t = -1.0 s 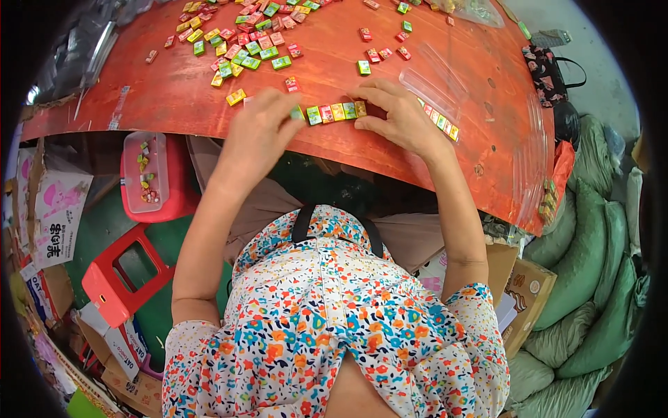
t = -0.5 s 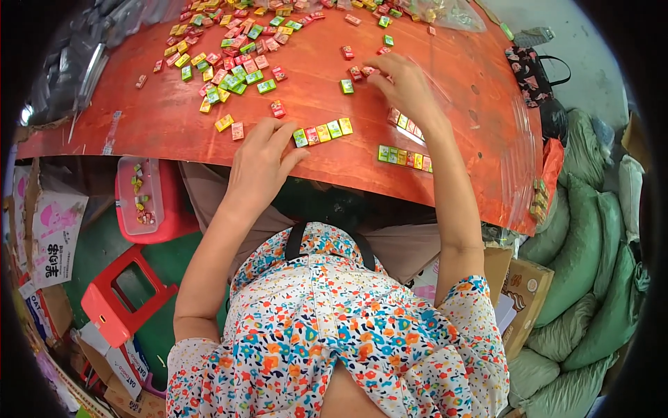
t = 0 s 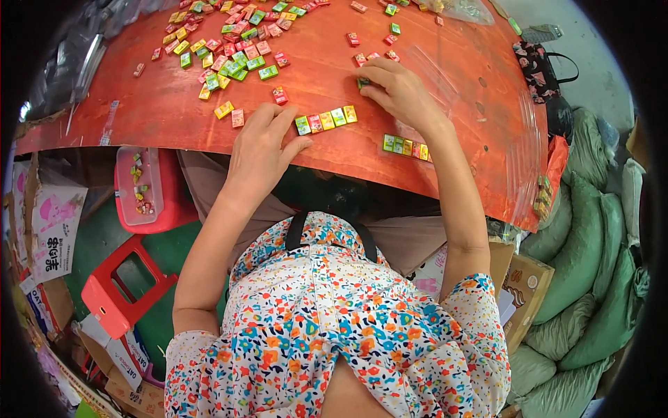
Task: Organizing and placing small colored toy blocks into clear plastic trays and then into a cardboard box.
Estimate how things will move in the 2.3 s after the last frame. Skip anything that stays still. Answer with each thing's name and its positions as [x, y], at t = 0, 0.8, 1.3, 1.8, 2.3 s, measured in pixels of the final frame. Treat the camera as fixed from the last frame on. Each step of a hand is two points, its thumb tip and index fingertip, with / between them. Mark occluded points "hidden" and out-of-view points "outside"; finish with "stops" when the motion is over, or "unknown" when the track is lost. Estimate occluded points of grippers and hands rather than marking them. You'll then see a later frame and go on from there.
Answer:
green toy block: [363, 83] [320, 47] stops
pink toy block: [358, 6] [358, 6] [359, 50] [359, 110] [360, 116]
right hand: [363, 90]/[354, 72] [370, 8]/outside [364, 67]/[359, 49] [361, 116]/[354, 91] [316, 88]/[309, 64]

